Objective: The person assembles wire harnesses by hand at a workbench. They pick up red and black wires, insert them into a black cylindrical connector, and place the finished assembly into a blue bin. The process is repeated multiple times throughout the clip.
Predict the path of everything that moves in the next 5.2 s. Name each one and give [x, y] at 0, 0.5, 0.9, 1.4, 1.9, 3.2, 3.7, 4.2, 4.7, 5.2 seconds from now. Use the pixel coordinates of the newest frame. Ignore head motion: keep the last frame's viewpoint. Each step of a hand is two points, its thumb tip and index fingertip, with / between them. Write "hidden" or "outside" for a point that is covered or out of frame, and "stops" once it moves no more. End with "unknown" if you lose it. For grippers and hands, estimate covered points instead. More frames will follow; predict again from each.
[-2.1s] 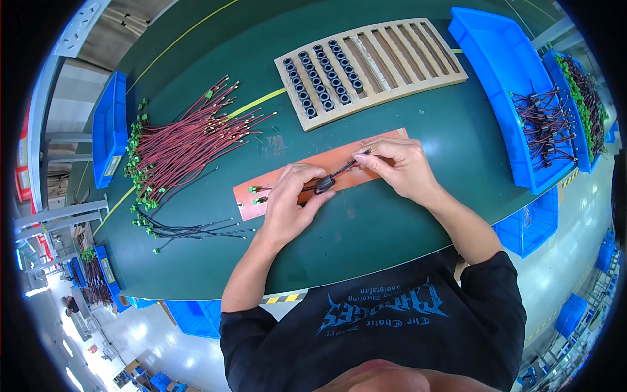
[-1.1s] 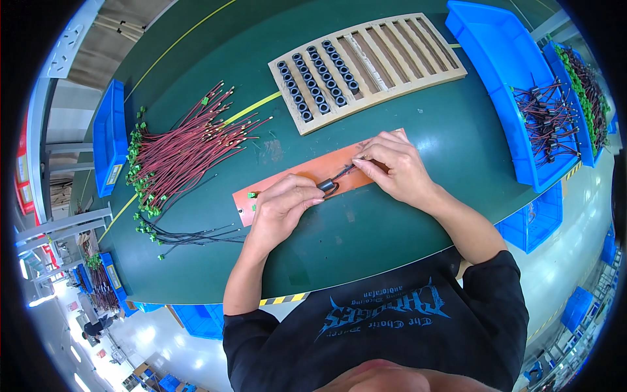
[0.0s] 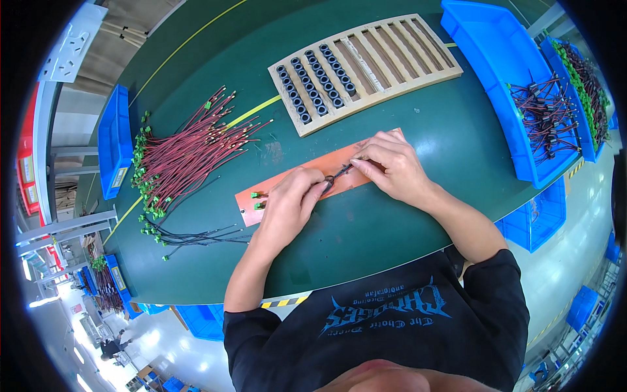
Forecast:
red and black wire harness with black cylinder: [327, 181] [326, 177] [329, 175] [328, 177] [328, 176] [334, 171] [335, 171] [342, 172] [340, 171] [335, 174]
left hand: [323, 194]/[320, 183] [329, 187]/[320, 182] [330, 185]/[322, 181] [331, 184]/[322, 174] [328, 184]/[323, 174] [339, 183]/[334, 165] [338, 180]/[333, 166] [342, 180]/[336, 167] [342, 179]/[335, 167] [314, 179]/[312, 161]
right hand: [357, 163]/[364, 160] [361, 159]/[369, 158] [369, 154]/[377, 155] [379, 150]/[391, 151] [382, 151]/[391, 150] [383, 145]/[389, 145] [368, 163]/[369, 157] [360, 167]/[363, 161] [364, 166]/[369, 159] [374, 178]/[366, 145]

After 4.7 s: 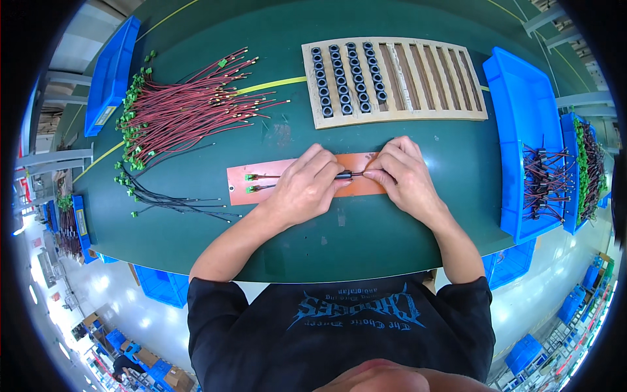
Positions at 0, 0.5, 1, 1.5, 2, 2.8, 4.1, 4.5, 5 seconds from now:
red and black wire harness with black cylinder: [343, 175] [339, 178] [321, 172] [326, 179] [306, 153] [355, 215] [354, 219] stops
left hand: [341, 183]/[339, 170] [316, 176]/[320, 158] [312, 165]/[319, 150] [320, 174]/[321, 159] [311, 172]/[315, 147] [353, 224]/[364, 208] [349, 219]/[366, 209] [347, 216]/[366, 212] [354, 225]/[367, 216]
right hand: [368, 177]/[375, 172] [379, 195]/[381, 161] [341, 173]/[340, 167] [344, 189]/[347, 175] [389, 125]/[411, 68] [378, 153]/[367, 161] [375, 152]/[364, 159] [368, 167]/[360, 166] [370, 158]/[373, 168]

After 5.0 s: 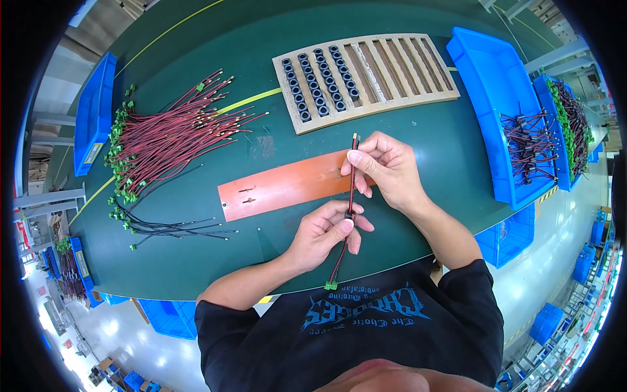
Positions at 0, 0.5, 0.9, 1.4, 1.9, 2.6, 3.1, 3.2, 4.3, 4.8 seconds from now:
red and black wire harness with black cylinder: [350, 216] [347, 214] [350, 218] [349, 217] [351, 219] [353, 218] [344, 228] [344, 229] [341, 214] [343, 210]
left hand: [349, 220]/[360, 210] [331, 206]/[359, 195] [336, 215]/[363, 197] [339, 213]/[360, 202] [341, 214]/[359, 209] [341, 209]/[369, 202] [354, 245]/[363, 218] [352, 248]/[363, 223] [328, 204]/[356, 210] [336, 208]/[360, 192]
right hand: [353, 151]/[357, 160] [363, 143]/[366, 152] [362, 146]/[367, 152] [360, 145]/[366, 151] [352, 157]/[358, 165] [349, 158]/[350, 170] [356, 205]/[352, 204] [357, 205]/[352, 204] [345, 141]/[337, 160] [337, 177]/[333, 167]

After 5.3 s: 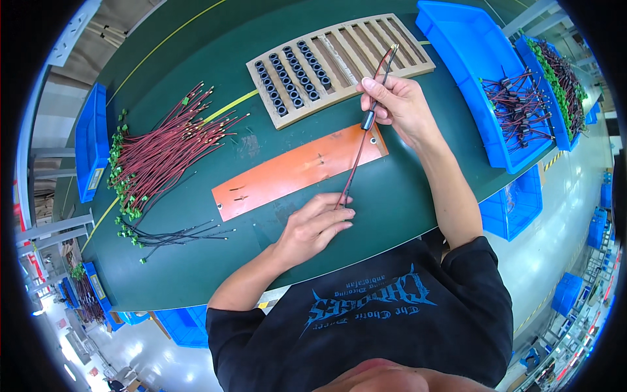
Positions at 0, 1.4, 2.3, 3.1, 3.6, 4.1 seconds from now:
red and black wire harness with black cylinder: [367, 121] [373, 138] [512, 78] hidden hidden hidden
left hand: [348, 229]/[352, 213] [356, 252]/[371, 229] [351, 228]/[357, 201] [354, 238]/[368, 227] [349, 229]/[358, 219] [354, 240]/[372, 227]
right hand: [366, 81]/[359, 93] [375, 79]/[362, 96] [547, 64]/[540, 64] [358, 217]/[351, 199] [357, 216]/[360, 196] [356, 213]/[353, 195]

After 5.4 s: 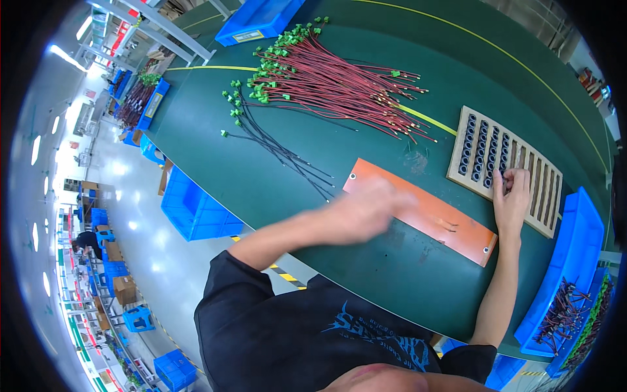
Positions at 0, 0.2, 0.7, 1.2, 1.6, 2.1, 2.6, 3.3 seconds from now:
black cylindrical connector: [506, 186] [506, 186] [506, 186] [506, 186] [506, 186] [507, 187] [517, 189] [514, 255]
black wire with green plug: hidden hidden [279, 165] [242, 127] [303, 101] [271, 74] [201, 61] [378, 193]
red wire with green plug: hidden hidden hidden hidden [317, 98] [295, 69] [197, 51] [368, 192]
left hand: [381, 212]/[403, 202] [267, 136]/[280, 129] [266, 164]/[275, 157] [238, 130]/[246, 122] [301, 102]/[311, 97] [290, 71]/[294, 61] [196, 29]/[200, 22] [447, 223]/[443, 220]
right hand: [498, 172]/[508, 175] [498, 172]/[507, 175] [499, 171]/[506, 176] [498, 171]/[505, 175] [498, 171]/[505, 175] [496, 173]/[506, 174] [515, 171]/[517, 175] [505, 235]/[491, 221]

